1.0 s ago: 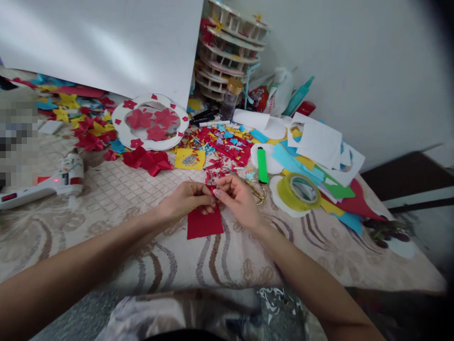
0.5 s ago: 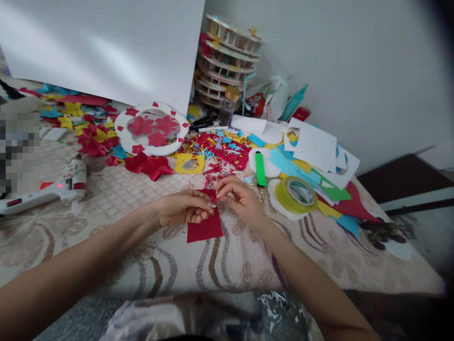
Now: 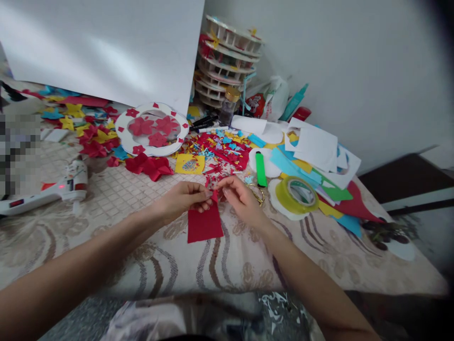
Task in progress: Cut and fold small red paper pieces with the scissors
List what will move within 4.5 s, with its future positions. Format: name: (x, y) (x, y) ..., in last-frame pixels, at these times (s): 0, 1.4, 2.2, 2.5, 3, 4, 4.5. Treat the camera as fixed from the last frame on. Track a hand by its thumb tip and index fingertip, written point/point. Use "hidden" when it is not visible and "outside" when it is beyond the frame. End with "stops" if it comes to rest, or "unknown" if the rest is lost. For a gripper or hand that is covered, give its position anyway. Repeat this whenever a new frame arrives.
right hand: (225, 191)/(218, 189) (218, 192)/(219, 195) (218, 191)/(220, 194) (219, 191)/(221, 195) (218, 192)/(220, 195) (214, 195)/(217, 193) (219, 189)/(218, 195)

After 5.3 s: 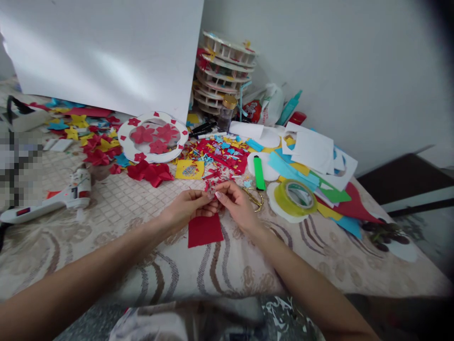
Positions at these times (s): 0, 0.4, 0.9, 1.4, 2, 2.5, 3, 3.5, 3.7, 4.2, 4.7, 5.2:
right hand: (218, 194)/(216, 192) (217, 194)/(218, 194) (216, 196)/(217, 196) (216, 196)/(217, 197) (216, 196)/(217, 198) (216, 194)/(218, 193) (218, 192)/(217, 200) stops

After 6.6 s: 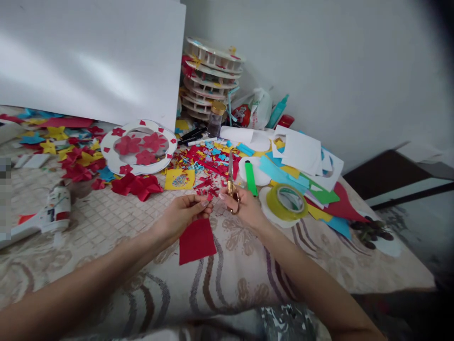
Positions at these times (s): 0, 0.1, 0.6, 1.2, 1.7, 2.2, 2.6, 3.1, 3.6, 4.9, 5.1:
small red paper piece: (210, 198) (211, 200) (212, 206) (213, 206) (211, 207) (211, 209) (209, 207) (207, 204) (206, 204) (208, 207) (208, 208)
gold-handled scissors: (231, 186) (224, 189) (228, 193) (227, 197) (228, 196) (229, 197) (231, 197) (233, 229) (227, 235) (223, 234) (223, 235)
left hand: (212, 203)/(208, 204) (213, 205)/(210, 206) (215, 212)/(212, 215) (212, 209)/(209, 216) (211, 208)/(208, 217) (213, 215)/(210, 221) (210, 210)/(207, 217) (209, 208)/(205, 214) (208, 207)/(205, 211) (209, 211)/(206, 215) (209, 211)/(206, 215)
right hand: (220, 196)/(221, 197) (213, 201)/(214, 200) (213, 202)/(216, 207) (213, 207)/(216, 213) (213, 207)/(214, 212) (214, 207)/(215, 213) (223, 202)/(218, 209) (229, 243)/(231, 250) (218, 245)/(227, 253) (213, 241)/(223, 250) (214, 239)/(224, 250)

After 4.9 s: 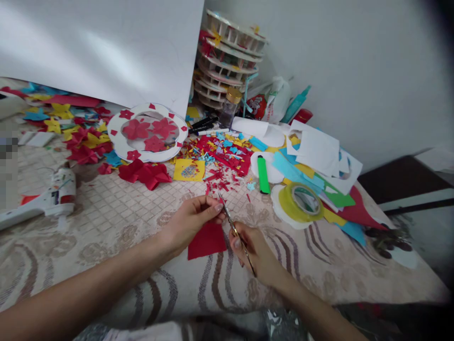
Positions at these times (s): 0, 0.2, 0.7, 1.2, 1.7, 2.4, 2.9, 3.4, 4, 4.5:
small red paper piece: (222, 202) (222, 202) (222, 203) (224, 205) (224, 207) (221, 201) (223, 201) (220, 203) (213, 191) (210, 197)
gold-handled scissors: (235, 231) (234, 232) (235, 231) (237, 233) (240, 232) (239, 206) (247, 197) (237, 196) (243, 205) (238, 220)
left hand: (224, 206)/(219, 211) (224, 206)/(219, 211) (224, 206)/(220, 213) (225, 208)/(220, 212) (227, 211)/(223, 212) (223, 203)/(220, 207) (225, 204)/(220, 208) (222, 202)/(218, 207) (212, 194)/(209, 197) (208, 195)/(208, 197)
right hand: (228, 239)/(235, 248) (228, 237)/(235, 248) (227, 239)/(235, 249) (229, 241)/(239, 253) (233, 244)/(244, 257) (238, 215)/(234, 223) (233, 211)/(233, 210) (224, 209)/(220, 203) (245, 212)/(242, 224) (235, 229)/(254, 231)

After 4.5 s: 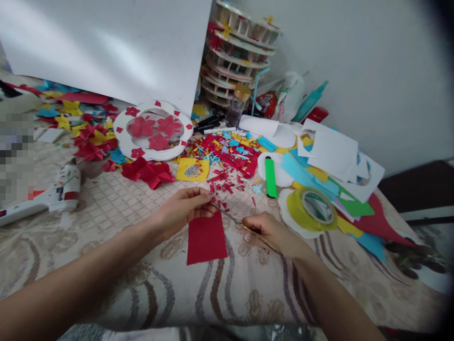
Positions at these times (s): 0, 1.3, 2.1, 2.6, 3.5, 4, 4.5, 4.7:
small red paper piece: (212, 200) (213, 187) (213, 184) (214, 186) (217, 190) (217, 191) (217, 191) (220, 195)
gold-handled scissors: (242, 225) (238, 215) (240, 219) (238, 218) (239, 222) (240, 222) (240, 222) (243, 209)
left hand: (211, 198)/(211, 200) (215, 183)/(211, 188) (209, 187)/(207, 185) (213, 189)/(212, 190) (217, 192)/(214, 190) (219, 193)/(215, 189) (218, 192)/(214, 189) (218, 197)/(217, 194)
right hand: (238, 236)/(258, 239) (229, 221)/(247, 228) (236, 231)/(245, 238) (233, 230)/(244, 238) (236, 231)/(243, 242) (239, 231)/(249, 242) (236, 230)/(246, 241) (238, 216)/(235, 228)

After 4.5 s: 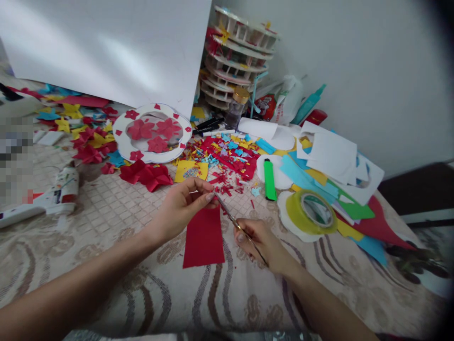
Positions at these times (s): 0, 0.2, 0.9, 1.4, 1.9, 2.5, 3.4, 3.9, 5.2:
small red paper piece: (215, 194) (218, 199) (225, 211) (231, 220) (225, 211) (218, 201) (217, 199) (217, 201) (225, 212)
gold-handled scissors: (238, 225) (240, 212) (244, 205) (245, 205) (238, 220) (234, 225) (233, 224) (235, 227) (243, 212)
left hand: (215, 195)/(211, 192) (216, 200)/(215, 197) (221, 235)/(238, 233) (230, 220)/(227, 228) (226, 211)/(222, 216) (221, 203)/(218, 207) (219, 202)/(216, 207) (219, 205)/(216, 208) (225, 218)/(226, 215)
right hand: (233, 234)/(244, 245) (235, 220)/(232, 232) (233, 216)/(236, 227) (234, 221)/(233, 223) (235, 225)/(235, 239) (229, 233)/(238, 244) (225, 233)/(238, 243) (226, 235)/(240, 246) (242, 218)/(235, 234)

